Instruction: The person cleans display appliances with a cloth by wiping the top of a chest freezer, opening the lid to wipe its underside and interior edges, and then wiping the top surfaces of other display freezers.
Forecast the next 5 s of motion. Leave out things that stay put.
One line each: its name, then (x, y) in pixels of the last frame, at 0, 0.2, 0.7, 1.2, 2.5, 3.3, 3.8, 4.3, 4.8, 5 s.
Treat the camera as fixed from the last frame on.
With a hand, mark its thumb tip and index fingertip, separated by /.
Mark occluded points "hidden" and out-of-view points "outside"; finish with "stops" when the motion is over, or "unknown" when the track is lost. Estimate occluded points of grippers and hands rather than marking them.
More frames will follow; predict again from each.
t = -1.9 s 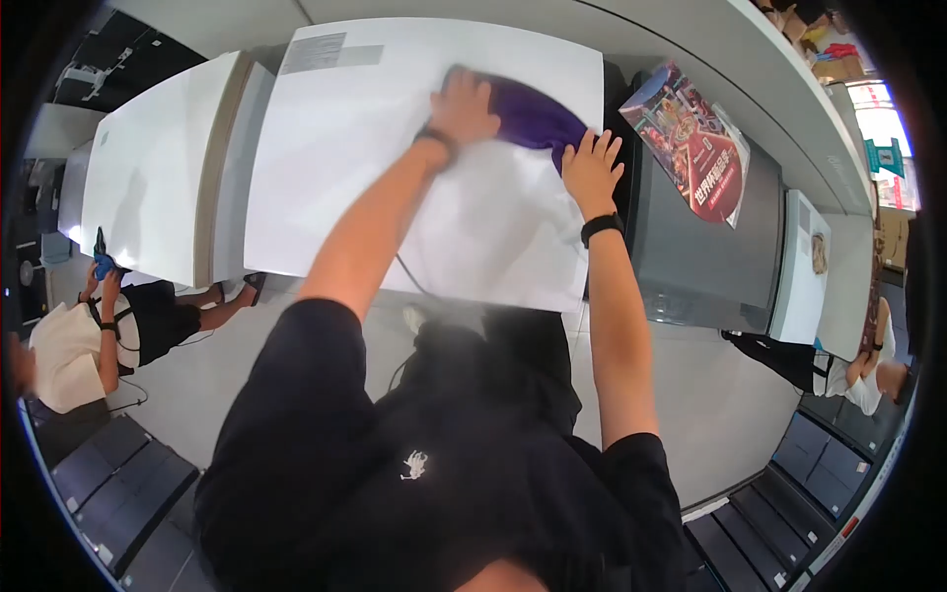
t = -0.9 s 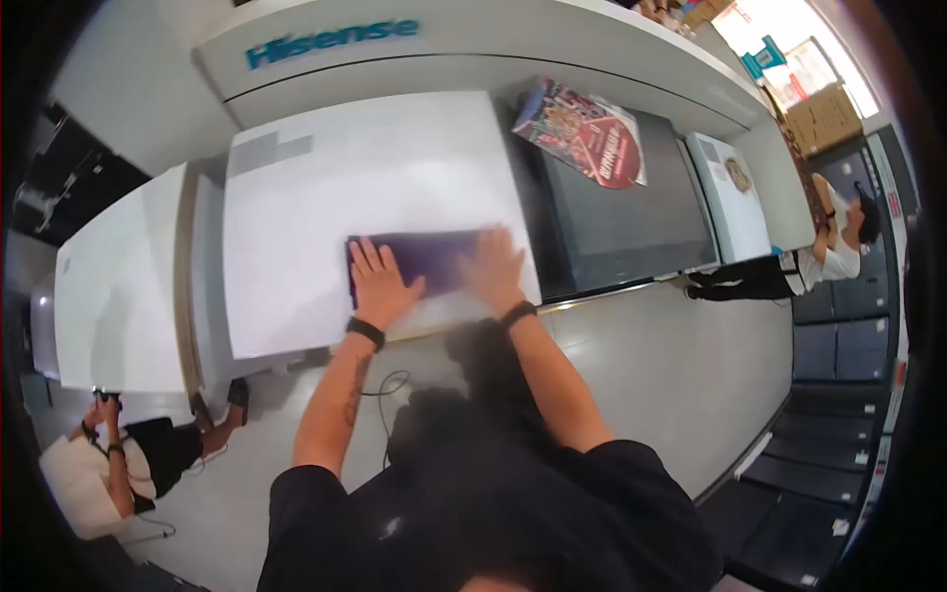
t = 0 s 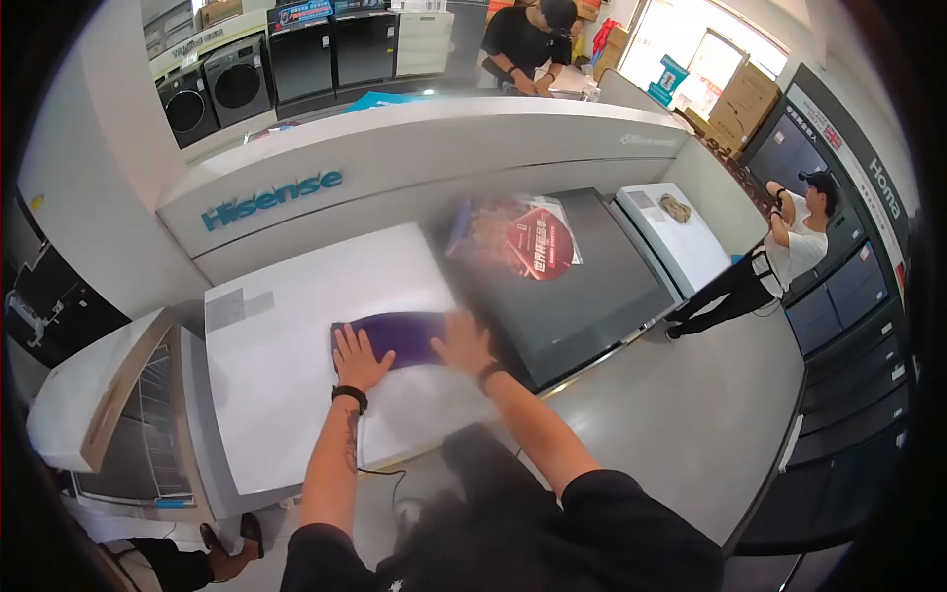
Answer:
purple cloth: (402, 337) (415, 377) (390, 431) (355, 433) (299, 395) (375, 442) (396, 435) (335, 459) (411, 430) (390, 440)
white chest freezer lid: (337, 352) (337, 352) (337, 352) (337, 352) (307, 320) (279, 189) stops
left hand: (392, 354)/(358, 331) (406, 394)/(372, 368) (376, 456)/(346, 433) (339, 441)/(304, 421) (263, 419)/(261, 400) (359, 457)/(352, 440) (380, 454)/(376, 440) (317, 478)/(312, 464) (396, 453)/(391, 440) (368, 467)/(367, 450)
right hand: (433, 342)/(450, 314) (451, 379)/(469, 349) (426, 426)/(440, 395) (381, 427)/(392, 396) (359, 391)/(336, 388) (397, 445)/(386, 429) (419, 431)/(409, 416) (361, 467)/(349, 440) (435, 439)/(428, 412) (411, 453)/(400, 418)

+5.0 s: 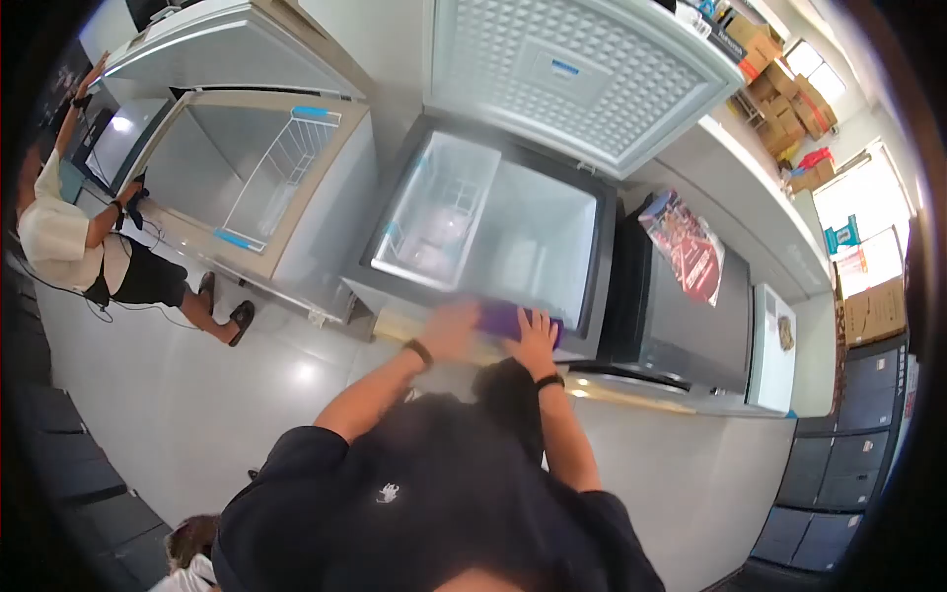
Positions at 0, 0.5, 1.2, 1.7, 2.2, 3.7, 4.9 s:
purple cloth: (500, 320) (458, 304) (544, 327) (558, 334) (512, 319) (573, 76) (534, 226)
white chest freezer lid: (565, 74) (565, 74) (565, 74) (565, 74) (565, 74) (559, 56) (537, 140)
left hand: (463, 328)/(475, 313) (426, 315)/(429, 297) (527, 345)/(536, 318) (543, 352)/(552, 326) (492, 329)/(501, 301) (563, 88)/(562, 81) (531, 241)/(531, 239)
right hand: (506, 343)/(521, 308) (480, 328)/(482, 299) (559, 346)/(560, 321) (565, 356)/(571, 331) (513, 333)/(524, 308) (604, 22)/outside (560, 189)/(584, 140)

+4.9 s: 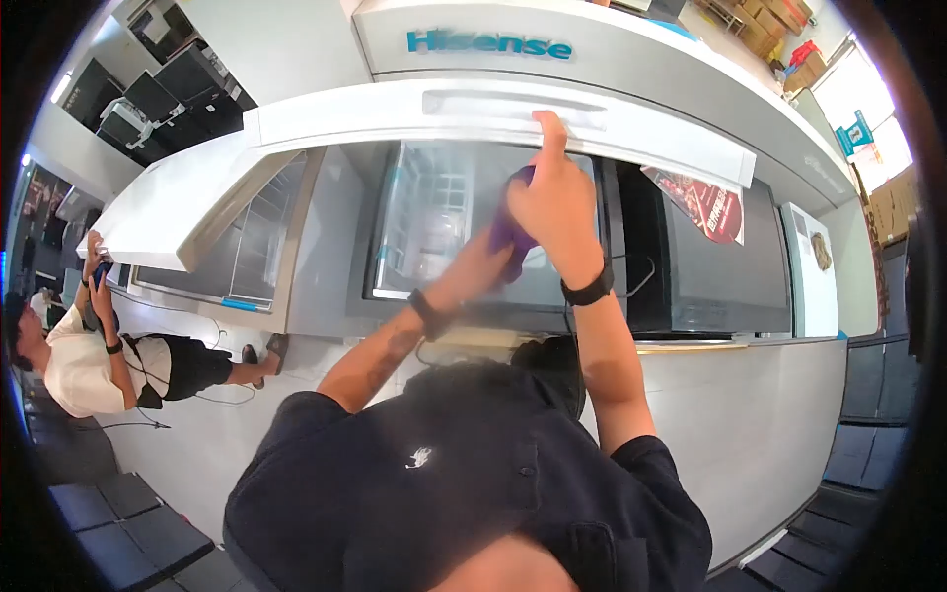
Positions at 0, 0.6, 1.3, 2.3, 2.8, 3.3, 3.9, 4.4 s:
purple cloth: (512, 229) (500, 278) (523, 197) (534, 84) (517, 41) (522, 73) (509, 177) (517, 158)
white chest freezer lid: (500, 121) (492, 170) (512, 94) (504, 19) (501, 9) (501, 16) (480, 79) (480, 55)
left hand: (516, 243)/(518, 238) (506, 298)/(506, 282) (516, 237)/(513, 224) (523, 125)/(516, 114) (502, 69)/(497, 68) (509, 108)/(499, 96) (484, 214)/(487, 201) (490, 209)/(488, 192)
right hand: (528, 182)/(539, 118) (507, 267)/(527, 227) (533, 126)/(544, 72) (543, 21)/outside outside outside (525, 141)/(541, 77) (537, 91)/(549, 13)

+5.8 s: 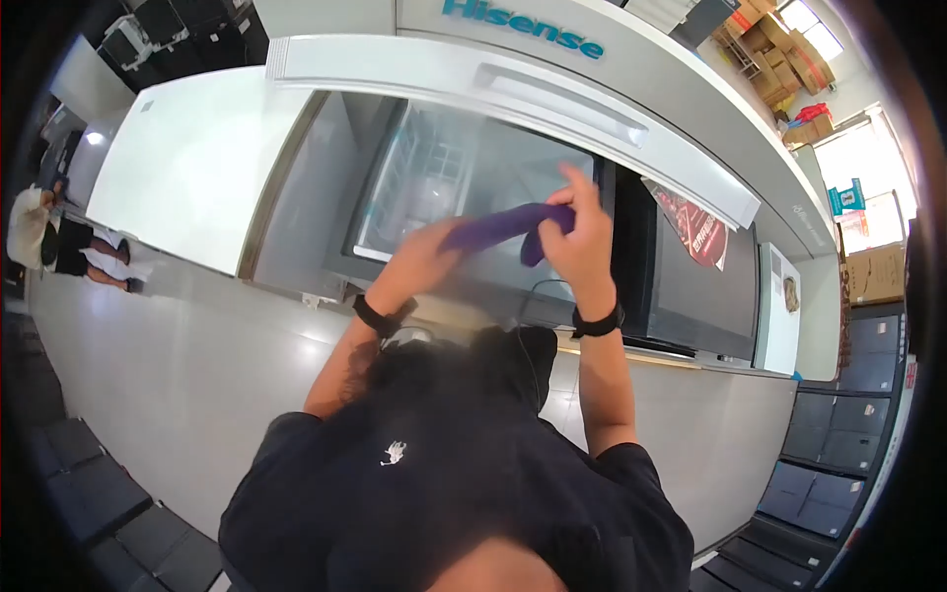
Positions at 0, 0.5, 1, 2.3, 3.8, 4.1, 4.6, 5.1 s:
purple cloth: (506, 228) (451, 296) (547, 377) (472, 291) (505, 296) (509, 298) (558, 201) (530, 231)
white chest freezer lid: (525, 104) (525, 104) (525, 104) (525, 104) (525, 104) (525, 104) (525, 104) (540, 130)
left hand: (462, 250)/(470, 221) (410, 304)/(418, 286) (504, 357)/(520, 350) (429, 301)/(444, 278) (465, 294)/(480, 281) (478, 300)/(495, 285) (513, 192)/(521, 119) (509, 195)/(510, 134)
right hand: (553, 218)/(562, 165) (492, 314)/(486, 301) (573, 397)/(576, 384) (492, 316)/(499, 284) (521, 318)/(520, 298) (534, 315)/(531, 297) (596, 220)/(623, 166) (554, 220)/(583, 163)

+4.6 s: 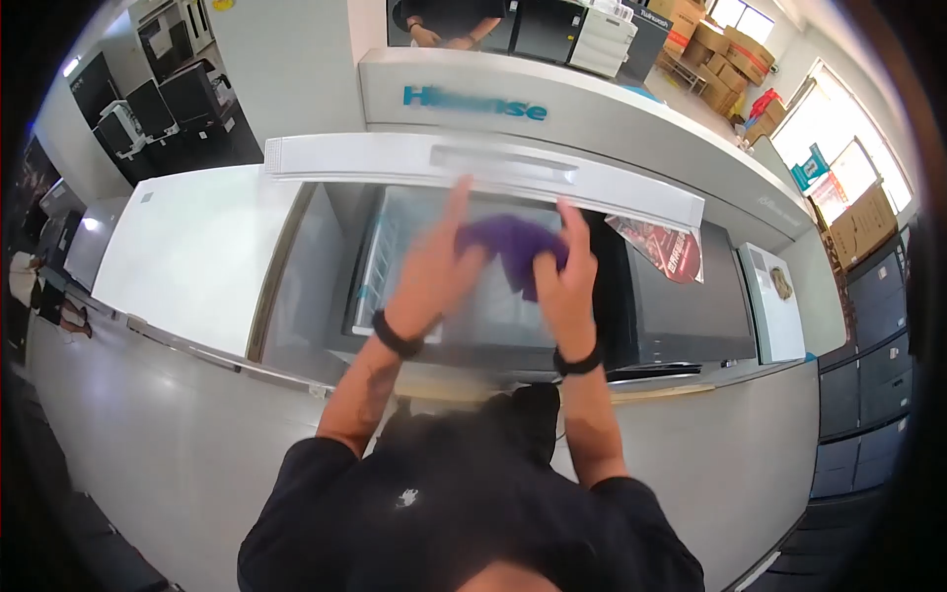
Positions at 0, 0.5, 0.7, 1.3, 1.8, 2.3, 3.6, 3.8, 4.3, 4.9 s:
purple cloth: (512, 244) (497, 277) (500, 298) (498, 318) (484, 321) (483, 338) (465, 368) (462, 389) (456, 384) (516, 376)
white chest freezer lid: (491, 169) (491, 191) (481, 200) (472, 213) (476, 230) (474, 238) (472, 274) (467, 277) (477, 266) (477, 266)
left hand: (473, 245)/(468, 183) (472, 250)/(466, 199) (467, 275)/(463, 228) (465, 299)/(460, 254) (460, 316)/(459, 275) (457, 335)/(456, 287) (445, 353)/(443, 349) (451, 371)/(449, 373) (436, 366)/(433, 372) (509, 384)/(506, 382)
right hand: (549, 254)/(560, 202) (515, 265)/(532, 210) (511, 287)/(525, 234) (510, 309)/(521, 261) (502, 320)/(515, 278) (499, 343)/(515, 292) (490, 364)/(497, 344) (485, 371)/(492, 357) (480, 379)/(489, 369) (545, 343)/(544, 330)

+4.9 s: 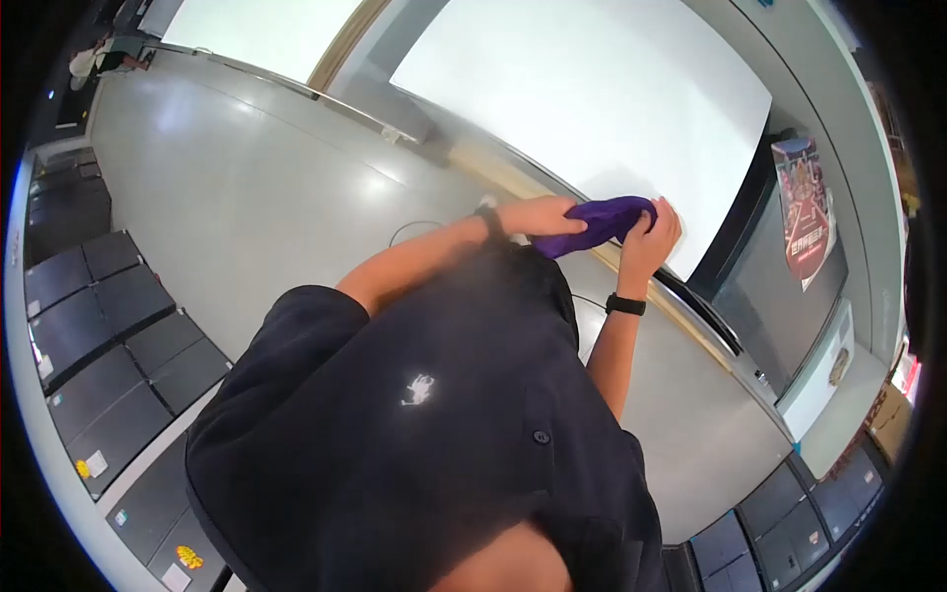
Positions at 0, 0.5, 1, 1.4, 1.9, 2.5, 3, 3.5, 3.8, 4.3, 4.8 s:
purple cloth: (596, 223) (605, 221) (610, 225) (612, 231) (613, 233) (602, 248) (607, 230) (609, 225) (616, 226) (600, 227) (642, 241)
left hand: (585, 227)/(583, 222) (574, 228)/(568, 223) (571, 247)/(563, 248) (571, 254)/(565, 250) (564, 260)/(563, 257) (562, 278)/(560, 269) (566, 251)/(569, 245) (571, 254)/(569, 250) (586, 248)/(581, 241) (570, 244)/(582, 218) (610, 251)/(617, 247)
right hand: (647, 212)/(653, 198) (635, 197)/(649, 182) (789, 469)/(808, 471) (780, 513)/(797, 522) unknown

